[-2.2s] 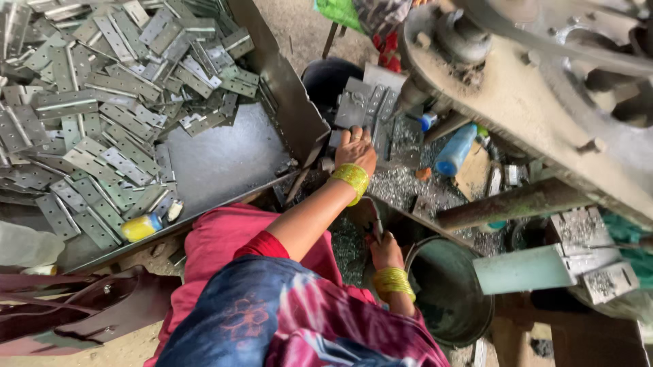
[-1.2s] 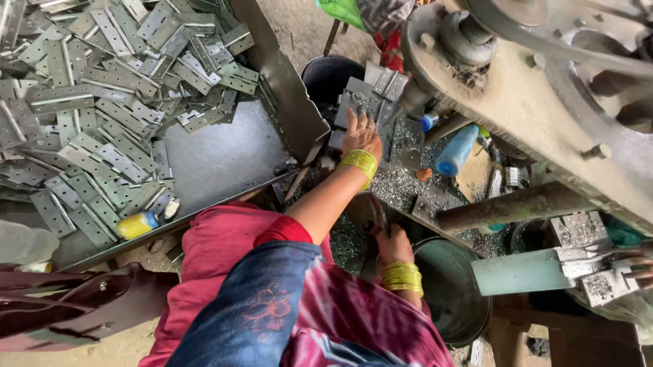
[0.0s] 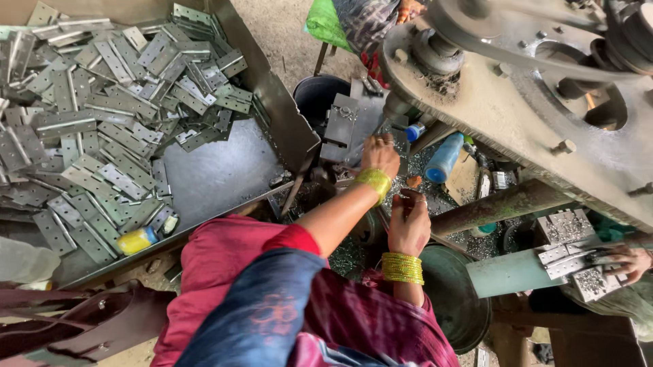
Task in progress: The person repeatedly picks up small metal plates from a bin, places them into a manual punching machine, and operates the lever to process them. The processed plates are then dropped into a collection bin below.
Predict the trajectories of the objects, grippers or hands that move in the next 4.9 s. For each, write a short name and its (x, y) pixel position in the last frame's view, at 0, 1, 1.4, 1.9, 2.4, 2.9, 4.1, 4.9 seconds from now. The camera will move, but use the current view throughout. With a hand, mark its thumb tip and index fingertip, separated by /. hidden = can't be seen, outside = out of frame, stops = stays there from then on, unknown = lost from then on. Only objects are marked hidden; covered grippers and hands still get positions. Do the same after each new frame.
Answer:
bent metal lever handle: (384, 216) (367, 231) (366, 232) (369, 230) (374, 226) (388, 204) (372, 204) (373, 218)
perforated steel hinge: (373, 145) (362, 143) (364, 137) (359, 126) (364, 117) stops
perforated steel hinge: hidden hidden hidden hidden hidden (140, 175) (358, 155) (364, 149)
left hand: (389, 144)/(384, 140) (361, 158)/(360, 145) (363, 151)/(361, 136) (361, 148)/(364, 137) (369, 143)/(365, 139) (177, 183)/(128, 174) (369, 169)/(353, 153) (356, 170)/(351, 166)
right hand: (398, 197)/(406, 192) (360, 250)/(372, 248) (363, 244)/(376, 245) (365, 246)/(377, 248) (368, 248)/(378, 254) (427, 199)/(429, 201) (374, 215)/(384, 207) (373, 235)/(384, 237)

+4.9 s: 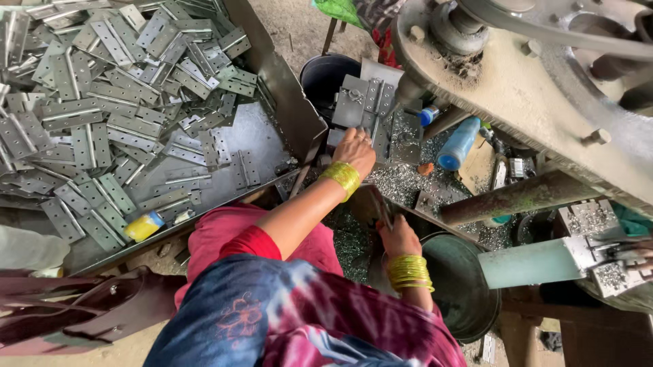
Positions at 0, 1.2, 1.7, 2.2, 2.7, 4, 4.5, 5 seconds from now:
perforated steel hinge: (379, 99) (379, 99) (379, 99) (379, 99) (379, 99) (384, 75) hidden hidden
perforated steel hinge: (373, 135) (372, 128) (371, 128) (373, 138) (371, 130) (374, 102) hidden hidden
left hand: (364, 157)/(360, 153) (384, 125)/(392, 122) (375, 147)/(379, 138) (372, 162)/(360, 162) (367, 150)/(365, 147) (368, 127)/(369, 116) (357, 156)/(365, 143) (381, 147)/(372, 136)
right hand: (381, 223)/(393, 225) (375, 208)/(388, 205) (374, 209)/(390, 204) (376, 214)/(394, 204) (374, 227)/(384, 229) (373, 226)/(386, 228) (396, 205)/(408, 199) (376, 212)/(394, 203)

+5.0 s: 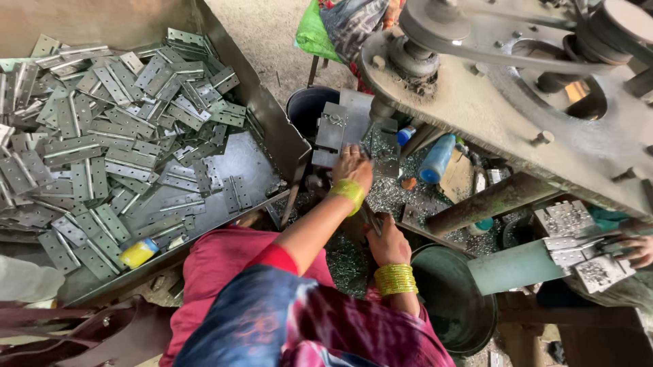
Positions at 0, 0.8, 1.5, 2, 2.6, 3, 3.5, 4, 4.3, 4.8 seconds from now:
bent metal lever handle: (370, 217) (370, 228) (366, 234) (367, 231) (374, 222) (373, 227) (367, 205) (367, 205) (373, 220) (366, 214)
perforated steel hinge: (361, 153) (353, 147) (357, 135) (355, 132) (357, 127) (355, 125) (357, 127) (357, 127) (357, 127) (358, 121)
perforated steel hinge: (207, 175) (207, 175) (207, 175) (207, 175) (207, 175) (207, 175) (211, 171) (343, 170) (354, 161) (355, 150)
left hand: (367, 165)/(357, 156) (353, 161)/(347, 149) (351, 157)/(349, 151) (352, 157)/(351, 146) (358, 155)/(352, 149) (349, 158)/(359, 144) (219, 181)/(206, 176) (339, 180)/(345, 171) (363, 194)/(364, 187) (355, 164)/(350, 163)
right hand: (366, 227)/(383, 218) (368, 242)/(378, 244) (363, 247)/(375, 248) (367, 246)/(377, 249) (374, 240)/(385, 242) (372, 247)/(384, 255) (395, 204)/(401, 202) (385, 214)/(390, 212) (368, 228)/(383, 213) (365, 232)/(382, 219)

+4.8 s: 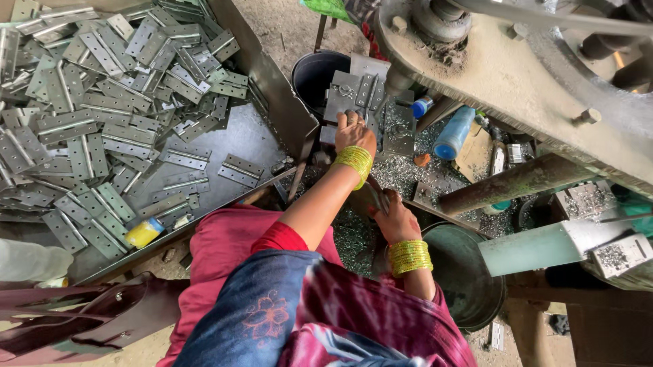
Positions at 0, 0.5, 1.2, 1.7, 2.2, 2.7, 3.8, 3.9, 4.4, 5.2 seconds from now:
bent metal lever handle: (375, 192) (379, 199) (375, 208) (377, 204) (385, 195) (375, 185) (371, 210) (374, 209) (378, 205) (376, 179)
perforated steel hinge: (370, 93) (373, 81) (374, 70) (375, 64) (370, 62) hidden hidden hidden hidden hidden
perforated steel hinge: (365, 124) (368, 112) (368, 99) (369, 92) hidden hidden hidden hidden hidden hidden
perforated steel hinge: hidden hidden hidden hidden (378, 125) (368, 119) (364, 114) (364, 110) (362, 99) (367, 98)
left hand: (365, 138)/(360, 137) (363, 137)/(362, 125) (363, 126)/(363, 117) (362, 127)/(363, 114) (389, 134)/(387, 128) (364, 141)/(360, 139) (368, 132)/(363, 128) (366, 131)/(364, 125) (355, 129)/(363, 116) (215, 154)/(205, 138)
right hand: (374, 210)/(391, 197) (378, 219)/(388, 219) (372, 227)/(381, 225) (372, 221)/(391, 217) (398, 178)/(407, 170) (383, 201)/(398, 195) (371, 226)/(382, 225) (370, 228)/(378, 228) (374, 228)/(384, 227) (429, 177)/(432, 178)

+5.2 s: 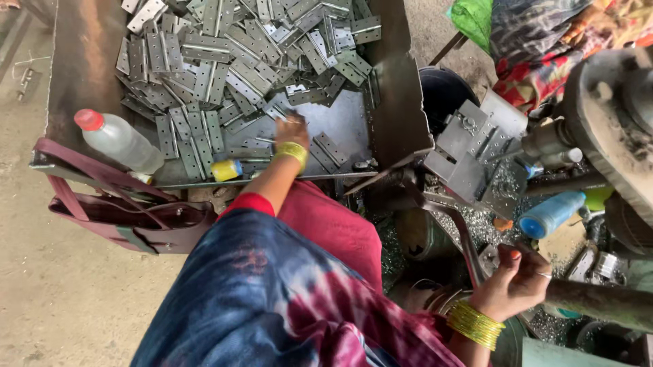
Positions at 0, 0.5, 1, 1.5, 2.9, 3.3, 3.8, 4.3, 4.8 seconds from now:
bent metal lever handle: (464, 240) (464, 240) (464, 240) (464, 240) (443, 228) (432, 241) (423, 244) stops
perforated steel hinge: (326, 152) (326, 152) (326, 152) (343, 154) (320, 151) stops
perforated steel hinge: (497, 143) (497, 143) (497, 143) (497, 143) (497, 143) (499, 136) (509, 128) (514, 120) (515, 120)
perforated steel hinge: (281, 111) (300, 134) (298, 135) (301, 128) stops
perforated steel hinge: (267, 142) (267, 142) (267, 142) (326, 145) (492, 185) (494, 174) (500, 162) (505, 151) (505, 150)
left hand: (306, 124)/(304, 107) (297, 142)/(295, 126) (291, 169)/(288, 131) (335, 155)/(336, 126) (437, 191)/(436, 179) (446, 178)/(443, 168) (454, 172)/(455, 161) (460, 160)/(464, 146) (457, 166)/(461, 154)
right hand: (517, 250)/(516, 251) (521, 231)/(521, 227) (506, 226)/(504, 225) (494, 225)/(499, 228) (423, 244)/(449, 229) (413, 256)/(432, 254) (414, 255)/(424, 261) stops

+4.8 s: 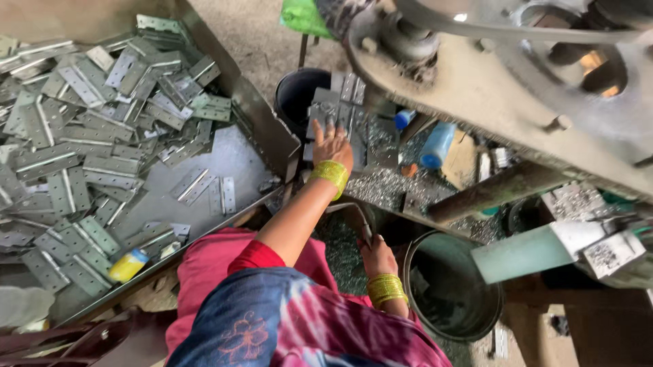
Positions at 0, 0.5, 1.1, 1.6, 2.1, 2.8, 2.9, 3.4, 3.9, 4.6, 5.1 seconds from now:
bent metal lever handle: (364, 223) (365, 217) (362, 226) (365, 205) (369, 209) (363, 219) (367, 215) (369, 209) (369, 217) stops
perforated steel hinge: hidden hidden hidden (347, 147) (353, 143) (347, 143) (346, 141) (347, 131) (347, 120) (349, 111) (355, 113)
left hand: (348, 144)/(347, 133) (345, 148)/(343, 137) (347, 138)/(344, 125) (341, 162)/(343, 149) (361, 146)/(351, 143) (344, 158)/(341, 145) (344, 159)/(341, 150) (346, 148)/(343, 147) (344, 140)/(342, 138) (348, 124)/(346, 118) (318, 170)/(325, 155)
right hand: (364, 239)/(373, 238) (365, 241)/(375, 239) (363, 239)/(371, 239) (375, 213)/(390, 196) (376, 198)/(384, 191) (365, 236)/(377, 236) (367, 231)/(379, 228) (367, 230)/(379, 227) (365, 237)/(374, 232) (368, 233)/(380, 233) (387, 223)/(394, 215)

